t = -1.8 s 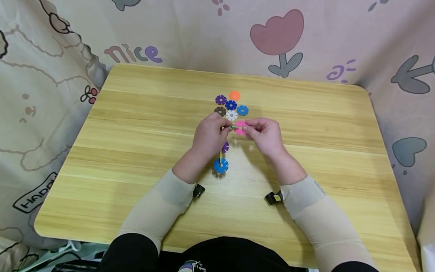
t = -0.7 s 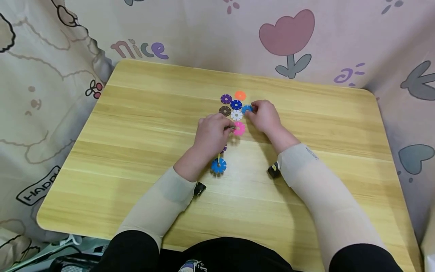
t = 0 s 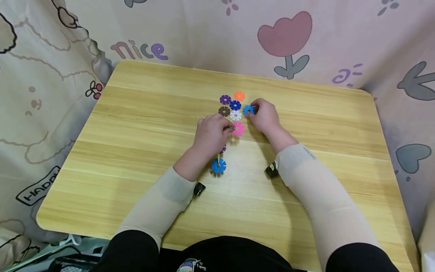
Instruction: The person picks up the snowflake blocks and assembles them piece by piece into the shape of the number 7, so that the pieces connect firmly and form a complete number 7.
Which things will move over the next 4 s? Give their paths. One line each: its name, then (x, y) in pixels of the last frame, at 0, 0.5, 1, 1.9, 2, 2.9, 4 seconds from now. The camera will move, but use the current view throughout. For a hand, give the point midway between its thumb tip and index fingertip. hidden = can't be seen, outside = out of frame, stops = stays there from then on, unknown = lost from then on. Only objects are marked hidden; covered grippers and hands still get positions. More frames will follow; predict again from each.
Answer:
multicolored snowflake block assembly: (223, 150) (221, 147) (222, 145) (219, 147) (219, 146) (218, 148) (203, 163)
light blue snowflake block: (249, 110) (254, 112) (254, 119) (245, 126) (246, 126) (243, 126) (232, 129)
right hand: (245, 109) (253, 109) (254, 117) (245, 126) (245, 126) (242, 127) (237, 117)

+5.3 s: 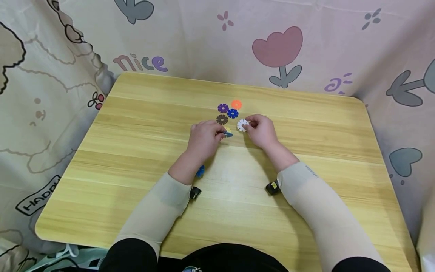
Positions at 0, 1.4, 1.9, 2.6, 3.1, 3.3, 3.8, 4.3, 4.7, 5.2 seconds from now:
light blue snowflake block: (228, 134) (228, 132) (228, 133) (229, 131) (228, 130) (225, 131) (217, 130) stops
white snowflake block: (243, 125) (236, 133) (236, 133) (236, 133) (233, 132) (231, 132) (224, 132) stops
left hand: (220, 134) (220, 132) (220, 132) (223, 131) (223, 131) (221, 130) (214, 130) stops
right hand: (241, 122) (237, 130) (236, 131) (236, 131) (233, 130) (233, 129) (226, 128) (223, 134) (224, 130) (232, 131)

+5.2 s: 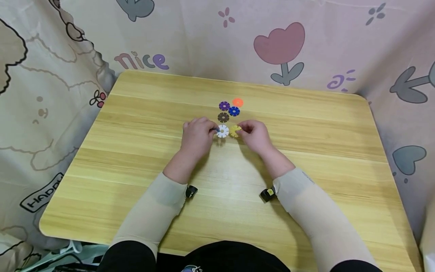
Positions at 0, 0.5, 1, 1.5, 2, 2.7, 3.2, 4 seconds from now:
multicolored snowflake block assembly: hidden hidden hidden hidden (189, 131) (189, 133) (185, 132) (181, 136)
yellow snowflake block: (235, 131) (237, 130) (236, 130) (237, 130) (236, 129) (234, 127) (234, 129) (224, 129)
left hand: (213, 130) (215, 130) (216, 130) (217, 130) (219, 128) (228, 125) (226, 128) (221, 128)
right hand: (234, 129) (236, 131) (235, 132) (235, 131) (236, 131) (234, 128) (237, 127) (237, 99)

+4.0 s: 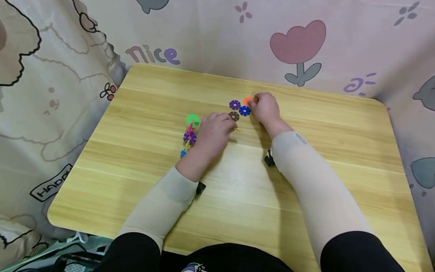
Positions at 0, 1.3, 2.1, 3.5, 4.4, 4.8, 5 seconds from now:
orange snowflake block: (249, 102) (256, 113) (253, 124) (246, 127) (243, 127) stops
right hand: (249, 98) (256, 109) (251, 119) (245, 123) (248, 110) (244, 107) (242, 108)

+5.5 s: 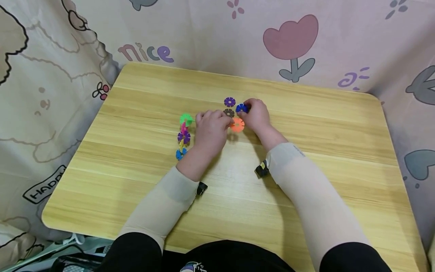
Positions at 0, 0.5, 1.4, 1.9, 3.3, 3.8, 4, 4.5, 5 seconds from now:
multicolored snowflake block assembly: (185, 132) (183, 132) (181, 132) (183, 132) (181, 128) (175, 128) (172, 131) (167, 134) (167, 134)
pink snowflake block: hidden hidden hidden hidden (197, 116) (193, 118) (190, 119) (184, 122) (184, 122)
dark blue snowflake block: (242, 110) (246, 117) (246, 124) (246, 124) (244, 125) (240, 125) (236, 125) (229, 125) (230, 125)
right hand: (238, 107) (246, 113) (248, 124) (248, 124) (244, 125) (238, 126) (235, 126) (236, 114) (225, 115)

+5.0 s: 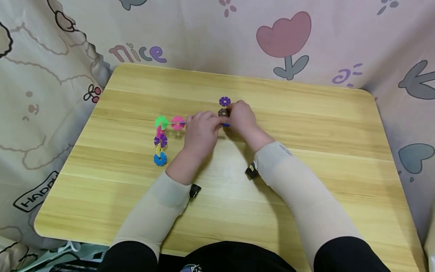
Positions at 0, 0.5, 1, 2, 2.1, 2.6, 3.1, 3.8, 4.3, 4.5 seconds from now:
brown snowflake block: (224, 113) (227, 114) (235, 121) (239, 126) (239, 127) (237, 128) (239, 130) (236, 127) stops
left hand: (219, 122) (220, 123) (221, 124) (222, 123) (221, 123) (223, 125) stops
right hand: (220, 115) (224, 114) (236, 118) (241, 124) (240, 124) (239, 124) (240, 125) (237, 123) (235, 104) (229, 101)

